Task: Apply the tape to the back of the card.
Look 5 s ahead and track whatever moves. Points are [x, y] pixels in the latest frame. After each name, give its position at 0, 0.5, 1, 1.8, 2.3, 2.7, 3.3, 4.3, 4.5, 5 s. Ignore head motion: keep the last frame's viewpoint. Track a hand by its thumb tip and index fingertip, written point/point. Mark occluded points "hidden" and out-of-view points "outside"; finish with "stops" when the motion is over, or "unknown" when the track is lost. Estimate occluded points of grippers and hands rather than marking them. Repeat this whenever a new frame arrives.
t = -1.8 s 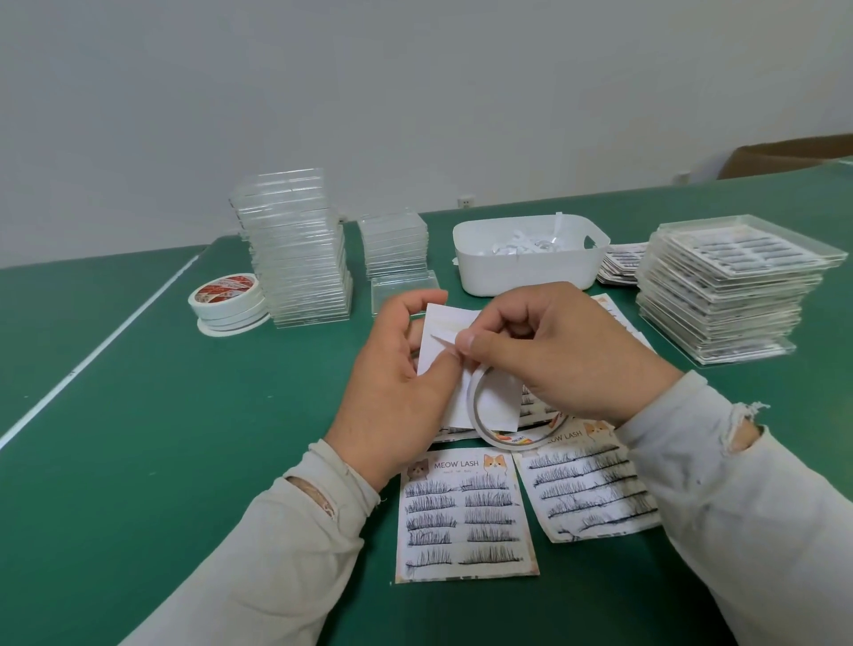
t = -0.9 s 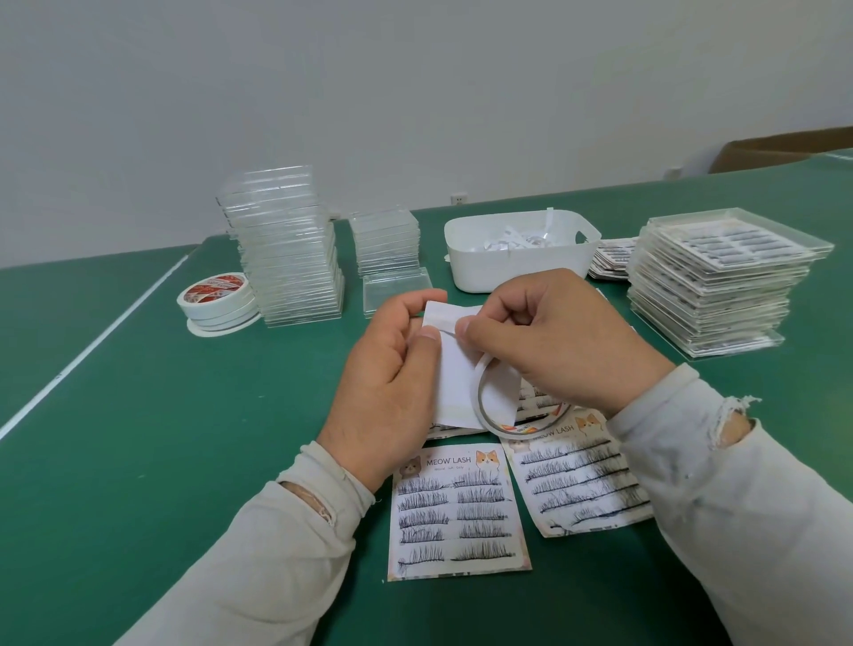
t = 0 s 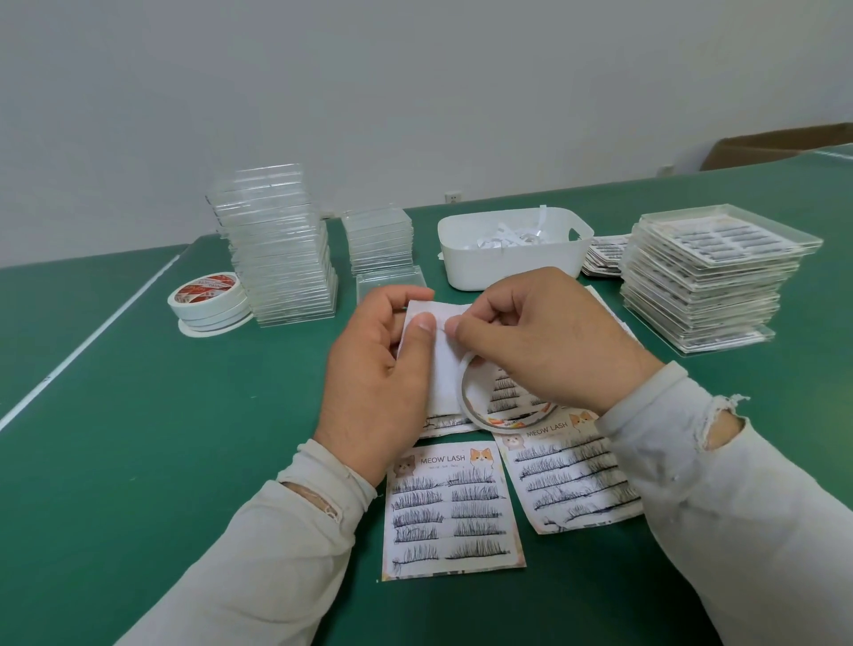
white eyelash card: [443, 360] [423, 343] [433, 346] [428, 350] [427, 358] [419, 354] [418, 350] [454, 310] [430, 304] [449, 311]
thin double-sided tape roll: [510, 388] [533, 386] [539, 380] [532, 375] [514, 381] [509, 383] [513, 407] [522, 385] [522, 371] [513, 398]
left hand: [426, 312]/[436, 293] [390, 300]/[399, 280] [401, 300]/[413, 281] [401, 314]/[404, 279] [443, 325]/[437, 319] [446, 324]/[437, 329] [419, 304]/[427, 306] [412, 336]/[441, 315] [395, 327]/[428, 309] [444, 326]/[453, 339]
right hand: [448, 320]/[464, 346] [456, 313]/[483, 343] [468, 306]/[499, 335] [469, 321]/[485, 324] [456, 331]/[463, 338] [447, 331]/[459, 344] [464, 335]/[468, 340] [481, 316]/[485, 324] [494, 300]/[490, 310] [469, 343]/[459, 344]

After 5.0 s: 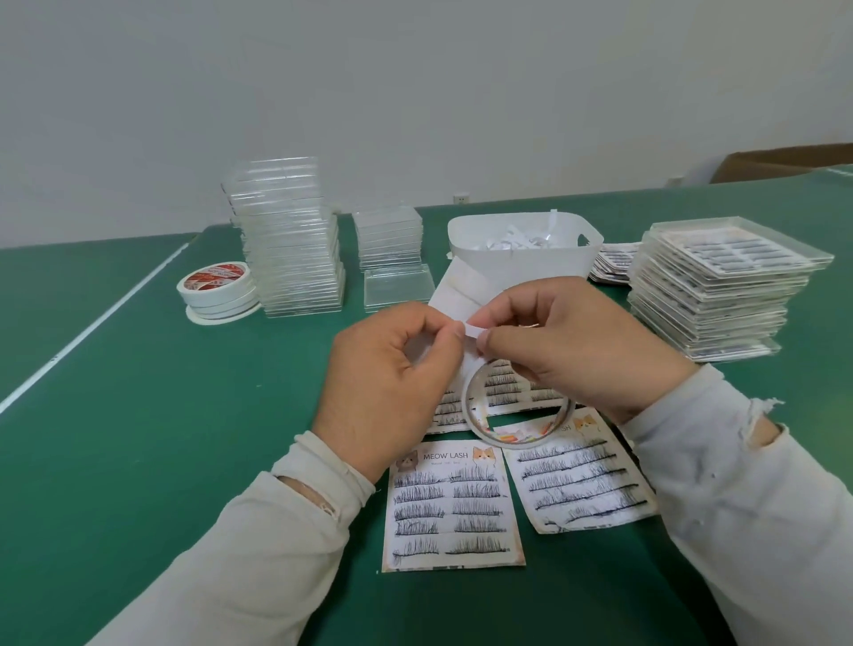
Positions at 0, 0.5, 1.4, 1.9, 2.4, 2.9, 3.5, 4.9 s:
white eyelash card: [460, 309] [456, 305] [468, 301] [474, 299] [477, 301] [479, 300] [483, 300] [453, 272]
thin double-sided tape roll: [518, 398] [540, 401] [536, 416] [539, 411] [541, 414] [539, 415] [538, 415] [551, 393]
left hand: [454, 323]/[462, 336] [441, 311]/[448, 327] [456, 349]/[458, 279] [464, 357]/[466, 283] [465, 359]/[473, 284] [462, 362]/[472, 287] [448, 344]/[475, 289] [429, 317]/[443, 262]
right hand: [477, 342]/[468, 342] [476, 334]/[483, 333] [466, 340]/[481, 362] [468, 336]/[485, 361] [466, 340]/[488, 363] [463, 338]/[488, 360] [464, 340]/[491, 362] [477, 316]/[509, 337]

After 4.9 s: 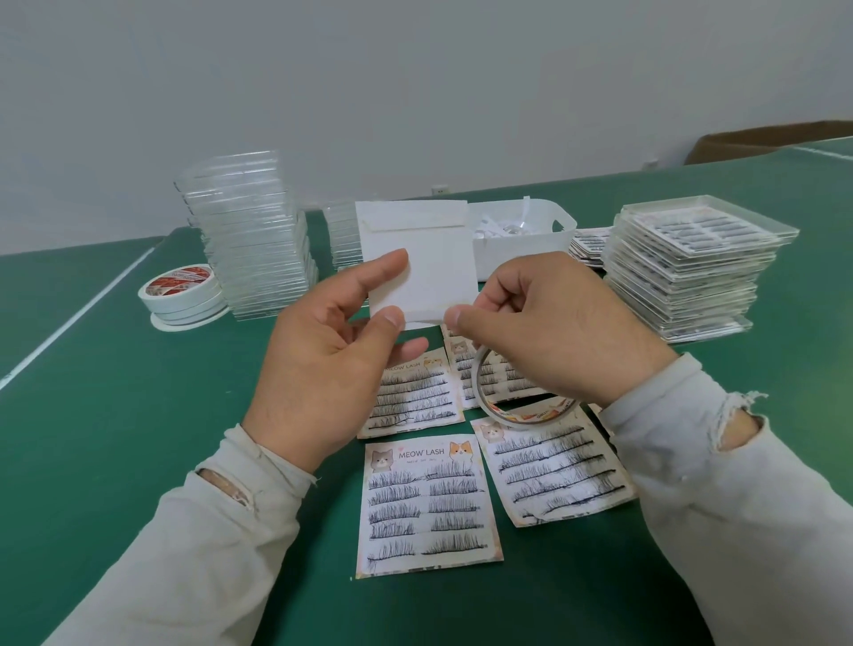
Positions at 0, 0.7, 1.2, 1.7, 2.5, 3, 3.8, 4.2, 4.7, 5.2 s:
white eyelash card: [418, 262] [418, 261] [382, 252] [373, 244] [383, 254] [391, 237] [390, 263] [366, 262] [385, 270] [421, 277]
thin double-sided tape roll: [525, 382] [517, 372] [485, 365] [487, 372] [498, 375] [481, 409] [458, 339] [495, 285] [516, 371] [516, 371]
left hand: [396, 311]/[407, 253] [377, 299]/[394, 255] [415, 301]/[412, 253] [406, 296]/[401, 249] [428, 307]/[409, 260] [423, 307]/[411, 265] [418, 305]/[424, 301] [381, 289]/[390, 258] [381, 301]/[356, 270] [367, 290]/[385, 276]
right hand: [446, 307]/[481, 327] [460, 310]/[470, 327] [435, 312]/[432, 322] [430, 316]/[434, 312] [435, 314]/[449, 323] [431, 316]/[446, 339] [475, 301]/[451, 274] [502, 285]/[475, 239] [466, 282]/[493, 321] [460, 299]/[460, 303]

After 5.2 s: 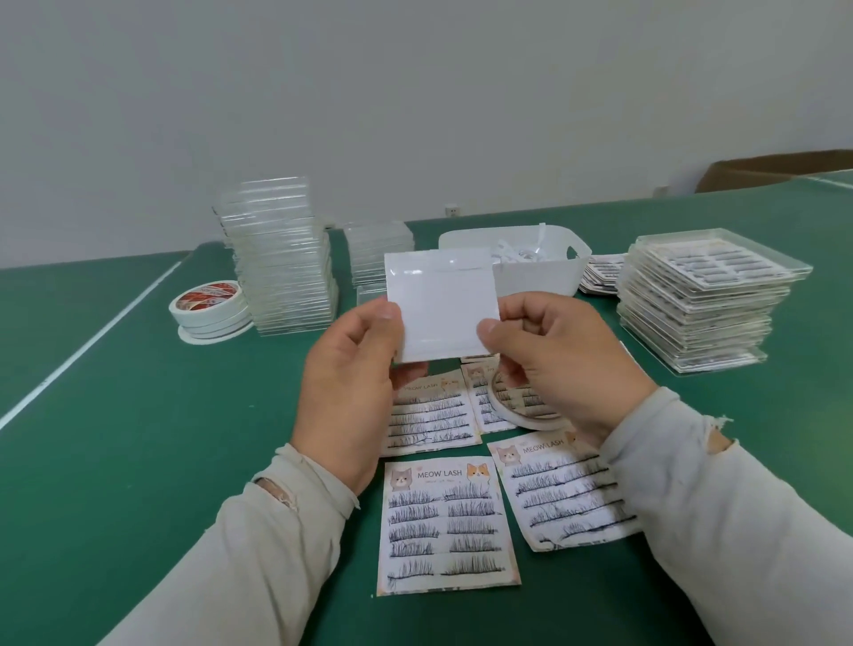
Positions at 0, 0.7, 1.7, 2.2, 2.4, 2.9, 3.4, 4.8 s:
white eyelash card: [443, 304] [467, 341] [467, 357] [480, 364] [479, 365] [473, 363] [469, 367] [472, 372]
left hand: [391, 314]/[409, 302] [427, 334]/[428, 328] [416, 330]/[424, 333] [422, 333]/[418, 322] [422, 334]/[425, 323] [423, 331]/[419, 330] [413, 321]/[416, 331] [422, 330]/[425, 341]
right hand: [479, 325]/[479, 329] [490, 293]/[497, 326] [455, 340]/[450, 327] [458, 344]/[453, 324] [459, 346]/[454, 325] [451, 341]/[449, 323] [453, 341]/[461, 314] [451, 348]/[461, 323]

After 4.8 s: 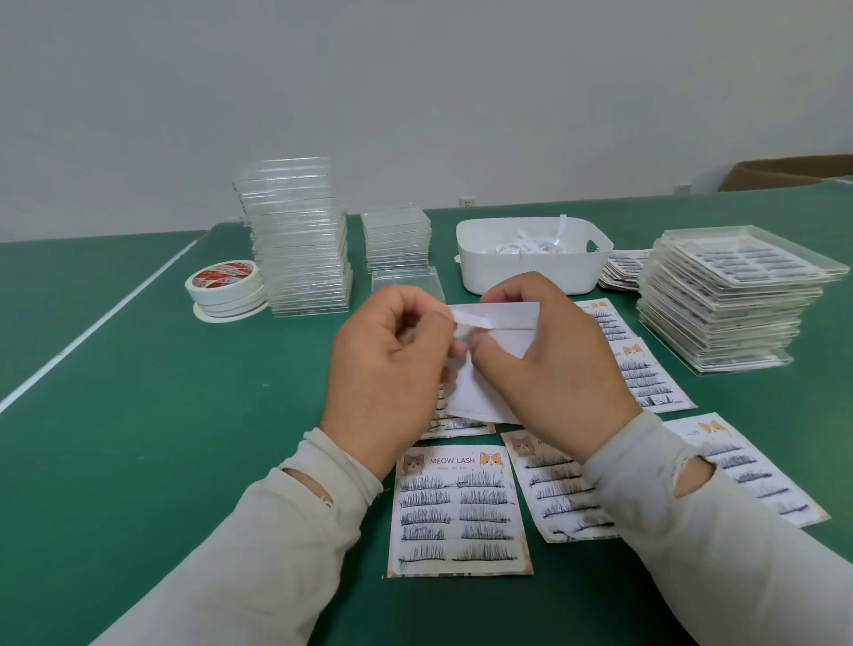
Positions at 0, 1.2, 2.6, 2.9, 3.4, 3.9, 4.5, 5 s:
white eyelash card: [490, 360] [400, 305] [500, 283] stops
white tape backing strip: [475, 324] [506, 235] hidden hidden hidden hidden hidden hidden
left hand: [442, 315]/[445, 326] [367, 306]/[382, 305] [437, 328]/[437, 317] [437, 330]/[442, 320] [448, 331]/[441, 328] [431, 319]/[435, 319] [436, 320]/[440, 305] [444, 323]/[442, 320]
right hand: [470, 335]/[482, 309] [499, 212]/[509, 220] [488, 290]/[477, 294] [485, 291]/[471, 295] [481, 293]/[466, 299] [490, 289]/[475, 294] [485, 288]/[467, 293] [484, 290]/[467, 297]

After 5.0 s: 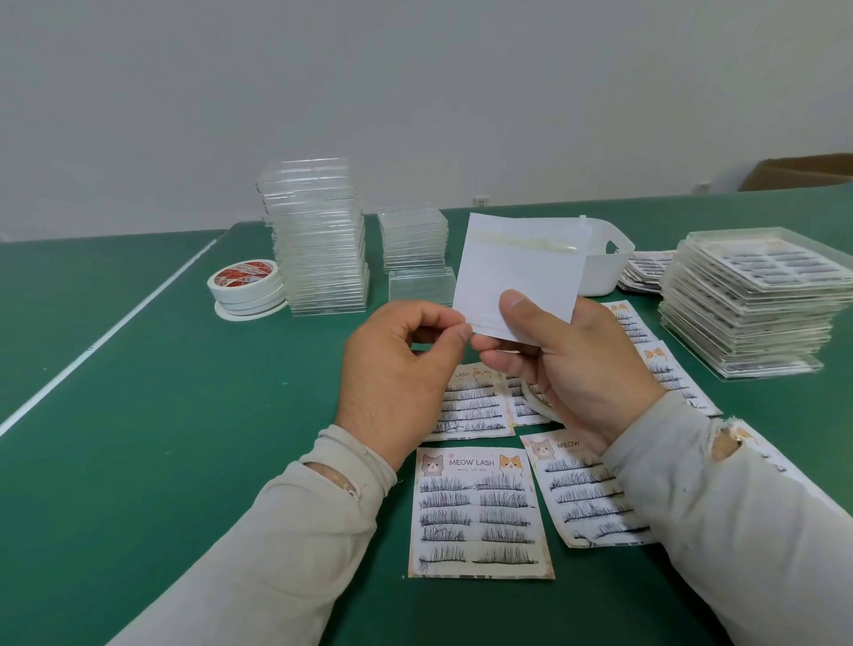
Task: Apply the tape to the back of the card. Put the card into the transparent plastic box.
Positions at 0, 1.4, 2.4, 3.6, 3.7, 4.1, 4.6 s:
white eyelash card: [521, 281] [524, 279] [448, 313] [479, 293] [499, 282] [566, 253] [557, 255]
transparent plastic box: [421, 286] [421, 286] [421, 286] [421, 286] [421, 286] [432, 284] [434, 318]
left hand: [464, 324]/[463, 322] [458, 320]/[456, 313] [439, 307]/[441, 317] [465, 326]/[454, 316] [495, 314]/[513, 313] [406, 308]/[422, 301] [466, 309]/[404, 306]
right hand: [505, 292]/[488, 299] [508, 289]/[490, 290] [476, 324]/[479, 329] [463, 318]/[449, 334] [479, 316]/[465, 327] [592, 259]/[589, 281] [586, 265]/[587, 289]

